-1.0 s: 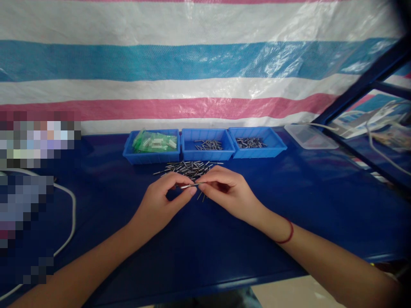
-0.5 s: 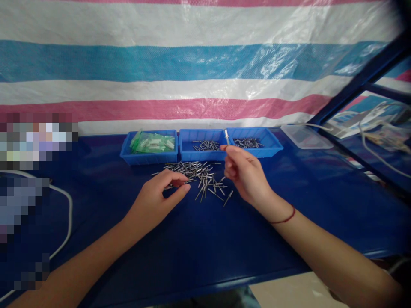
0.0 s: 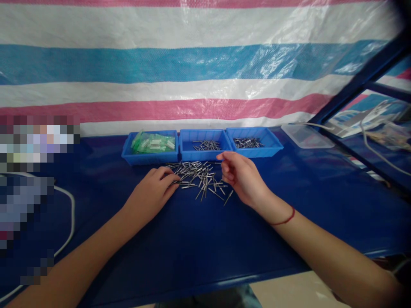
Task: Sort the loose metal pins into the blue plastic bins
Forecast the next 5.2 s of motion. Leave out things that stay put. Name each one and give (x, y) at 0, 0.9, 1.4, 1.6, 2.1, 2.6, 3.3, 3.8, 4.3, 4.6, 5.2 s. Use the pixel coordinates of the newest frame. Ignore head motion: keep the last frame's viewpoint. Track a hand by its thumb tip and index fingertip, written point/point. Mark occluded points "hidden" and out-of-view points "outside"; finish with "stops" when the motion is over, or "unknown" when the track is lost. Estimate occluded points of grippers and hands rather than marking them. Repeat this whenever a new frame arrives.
metal pin: hidden (183, 185) (194, 186) (194, 188) (190, 187) (232, 137) hidden hidden hidden hidden hidden
metal pin: hidden hidden hidden hidden hidden (181, 185) (186, 187) (189, 186) (192, 187) (193, 183) (216, 166)
left hand: (177, 185)/(180, 181) (182, 181)/(182, 182) (191, 191)/(192, 194) (194, 193)/(196, 192) (192, 191)/(192, 191) (183, 193)/(182, 184) (180, 185)/(181, 186) (187, 187)/(188, 176) (189, 187)/(189, 185) (186, 184)/(187, 183) (186, 193)/(188, 180)
right hand: (224, 153)/(218, 159) (193, 196)/(190, 186) (199, 186)/(200, 187) (197, 188)/(199, 190) (199, 189)/(196, 188) (234, 144)/(228, 147) (207, 172)/(204, 178) (194, 195)/(196, 202) (195, 193)/(196, 198) (199, 189)/(200, 191) (220, 161)/(221, 175)

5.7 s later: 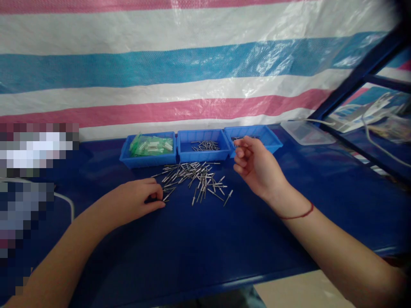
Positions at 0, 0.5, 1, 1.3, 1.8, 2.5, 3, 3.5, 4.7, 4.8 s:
metal pin: (166, 198) (187, 189) (191, 192) (192, 194) (186, 188) hidden hidden hidden hidden hidden
metal pin: hidden hidden hidden hidden hidden hidden (190, 186) (191, 186) (189, 186) (194, 173)
left hand: (163, 203)/(158, 204) (184, 190)/(184, 193) (191, 193)/(196, 199) (196, 198)/(199, 206) (189, 192)/(187, 190) (193, 206)/(199, 201) (183, 190)/(187, 187) (188, 189)/(193, 188) (191, 195)/(190, 192) (195, 203)/(196, 195)
right hand: (243, 139)/(237, 144) (194, 194)/(190, 188) (195, 195)/(193, 198) (195, 195)/(196, 198) (197, 191)/(195, 196) (229, 144)/(219, 151) (200, 184)/(196, 185) (196, 189)/(193, 187) (196, 191)/(191, 196) (199, 180)/(195, 185)

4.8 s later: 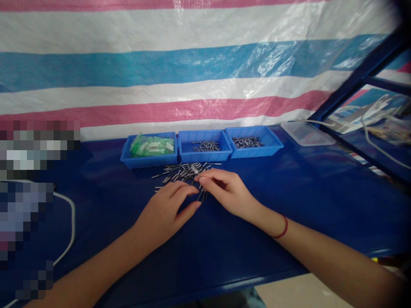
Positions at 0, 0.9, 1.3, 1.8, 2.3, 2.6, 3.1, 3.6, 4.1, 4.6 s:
left hand: (197, 204)/(198, 196) (183, 192)/(191, 183) (188, 192)/(189, 181) (190, 190)/(190, 188) (189, 190)/(189, 188) (193, 194)/(192, 193) (186, 195)/(185, 190) (184, 191)/(181, 192) (186, 191)/(185, 192) (188, 190)/(185, 178)
right hand: (202, 181)/(197, 185) (199, 188)/(194, 183) (197, 196)/(193, 197) (197, 192)/(194, 195) (202, 189)/(201, 191) (202, 189)/(203, 193) (245, 140)/(235, 144) (202, 188)/(198, 185) (196, 194)/(194, 196) (196, 191)/(194, 196)

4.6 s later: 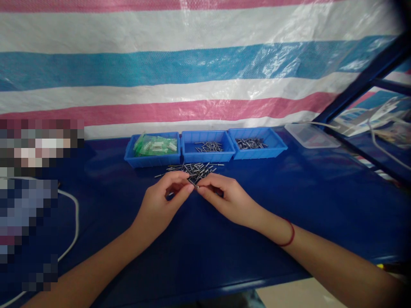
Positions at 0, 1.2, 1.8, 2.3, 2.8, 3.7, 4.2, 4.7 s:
metal pin: hidden hidden hidden (175, 186) (185, 182) (192, 189) (248, 131) hidden
left hand: (191, 189)/(188, 178) (190, 189)/(191, 185) (180, 186)/(180, 185) (174, 189)/(173, 187) (183, 184)/(185, 183) (194, 194)/(192, 191) (180, 188)/(177, 182) (173, 190)/(172, 193)
right hand: (199, 191)/(197, 196) (205, 187)/(205, 189) (262, 133)/(260, 133) (227, 160)/(225, 151) (209, 181)/(203, 180) (205, 191)/(200, 191) (247, 141)/(245, 143) (230, 155)/(226, 160)

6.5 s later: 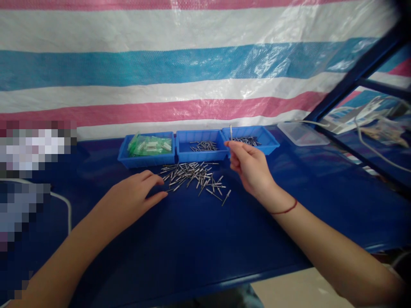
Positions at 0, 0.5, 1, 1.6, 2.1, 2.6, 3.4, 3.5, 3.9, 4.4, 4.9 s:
metal pin: hidden (167, 190) (188, 194) (186, 189) (189, 175) hidden hidden hidden hidden hidden hidden
left hand: (165, 193)/(164, 186) (162, 188)/(163, 194) (185, 196)/(184, 199) (187, 194)/(186, 192) (186, 192)/(182, 181) (178, 189)/(177, 190) (191, 193)/(191, 195) (192, 193)/(191, 195) (189, 193)/(188, 192) (187, 193)/(185, 188) (174, 182)/(172, 170)
right hand: (230, 143)/(225, 146) (215, 156)/(211, 166) (193, 196)/(191, 193) (196, 191)/(192, 189) (197, 183)/(193, 187) (248, 130)/(240, 142) (195, 188)/(195, 189) (196, 189)/(195, 189) (198, 189)/(194, 188) (197, 189)/(193, 193) (252, 130)/(248, 139)

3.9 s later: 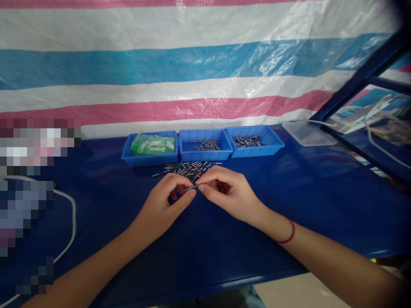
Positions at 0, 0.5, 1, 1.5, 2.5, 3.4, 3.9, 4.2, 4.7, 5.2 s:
pile of loose metal pins: (192, 171) (192, 171) (198, 176) (198, 175) (191, 180) (191, 186) (191, 185) (193, 189) stops
metal pin: hidden hidden hidden hidden hidden hidden hidden (195, 159) (191, 170) (194, 170)
left hand: (192, 192)/(192, 191) (190, 192)/(188, 188) (177, 181)/(175, 169) (185, 187)/(174, 166) (189, 188)/(185, 169) (184, 187)/(195, 172) (193, 193)/(194, 172) (193, 165)/(194, 159) (188, 169)/(187, 167) (189, 171)/(189, 170)
right hand: (201, 189)/(197, 188) (200, 188)/(196, 192) (257, 129)/(253, 138) (240, 210)/(230, 190) (195, 200)/(191, 170) (199, 193)/(194, 185) (201, 186)/(202, 186) (198, 159)/(198, 163) (191, 176)/(189, 180) (197, 174)/(197, 174)

